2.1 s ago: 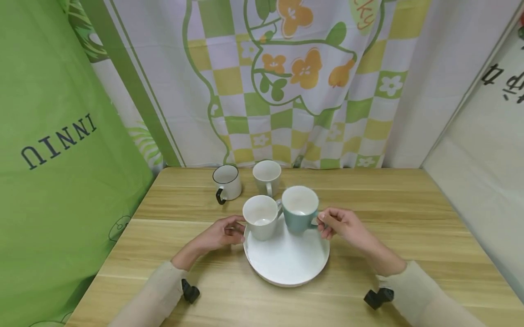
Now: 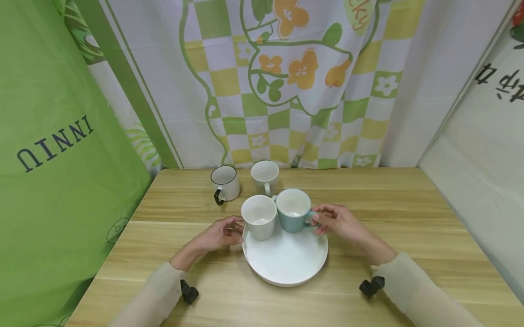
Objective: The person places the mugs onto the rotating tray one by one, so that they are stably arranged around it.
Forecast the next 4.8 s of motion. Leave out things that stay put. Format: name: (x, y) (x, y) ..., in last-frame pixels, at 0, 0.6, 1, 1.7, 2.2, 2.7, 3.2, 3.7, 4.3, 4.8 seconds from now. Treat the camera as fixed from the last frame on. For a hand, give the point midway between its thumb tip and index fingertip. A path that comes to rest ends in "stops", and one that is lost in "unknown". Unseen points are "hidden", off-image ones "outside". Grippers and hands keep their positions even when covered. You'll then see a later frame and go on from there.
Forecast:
left hand: (249, 230) (249, 230) (249, 230) (249, 230) (249, 229) (248, 227) (243, 220) (238, 216) (226, 207) (222, 203)
right hand: (315, 213) (315, 209) (316, 206) (316, 204) (317, 203) (321, 206) (325, 211) (326, 221) (325, 223) (325, 225)

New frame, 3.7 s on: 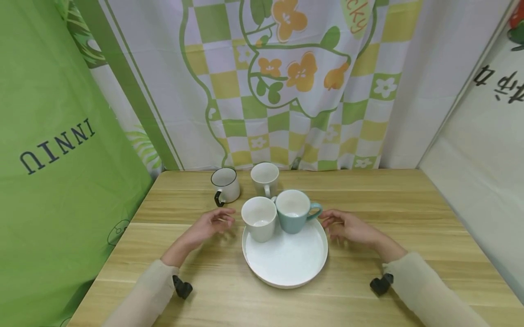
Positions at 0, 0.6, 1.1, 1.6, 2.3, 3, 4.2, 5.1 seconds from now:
left hand: (238, 217) (226, 208) (222, 205) (217, 203) (218, 198) (221, 196) (227, 195) (227, 195)
right hand: (326, 222) (324, 225) (325, 227) (327, 232) stops

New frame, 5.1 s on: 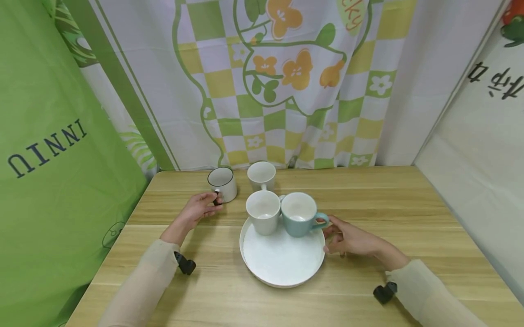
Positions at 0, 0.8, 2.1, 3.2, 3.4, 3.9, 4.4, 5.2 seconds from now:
white mug with black rim and handle: (223, 184) (222, 185) (220, 187) (223, 183) (223, 183) (226, 181) (230, 180) (241, 183)
left hand: (223, 195) (223, 195) (220, 199) (221, 198) (221, 198) (223, 197) (225, 196) (234, 200)

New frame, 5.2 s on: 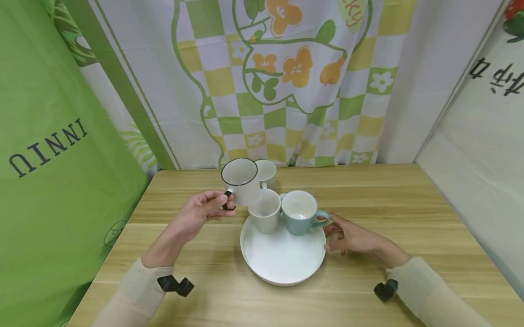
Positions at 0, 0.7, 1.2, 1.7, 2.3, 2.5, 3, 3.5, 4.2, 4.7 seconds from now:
white mug with black rim and handle: (242, 182) (254, 188) (264, 196) (277, 206) (290, 219) (293, 225) (300, 236) (302, 239) (305, 245) (307, 246)
left hand: (235, 199) (245, 206) (253, 216) (262, 227) (272, 240) (275, 245) (282, 254) (284, 257) (288, 261) (290, 261)

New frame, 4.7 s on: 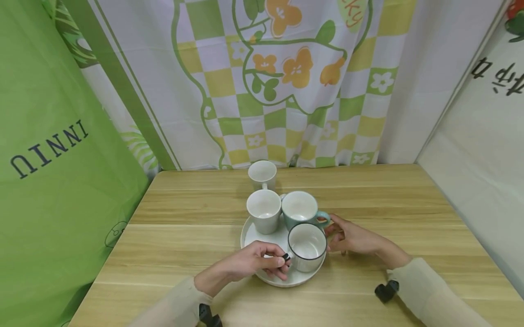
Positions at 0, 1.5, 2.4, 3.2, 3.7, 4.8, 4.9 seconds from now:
left hand: (290, 262) (286, 264) (287, 268) (267, 250) (259, 240) (243, 214) (243, 212)

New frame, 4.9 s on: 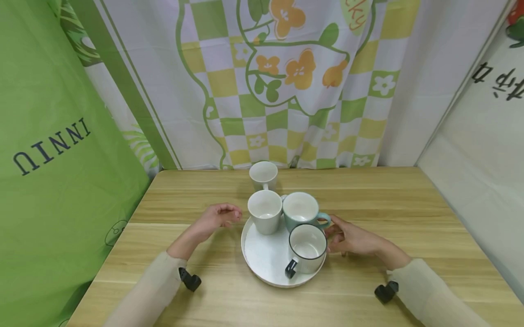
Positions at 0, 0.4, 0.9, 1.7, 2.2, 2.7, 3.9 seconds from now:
left hand: (244, 212) (245, 205) (249, 197) (258, 192) (264, 191) (267, 190) (259, 190)

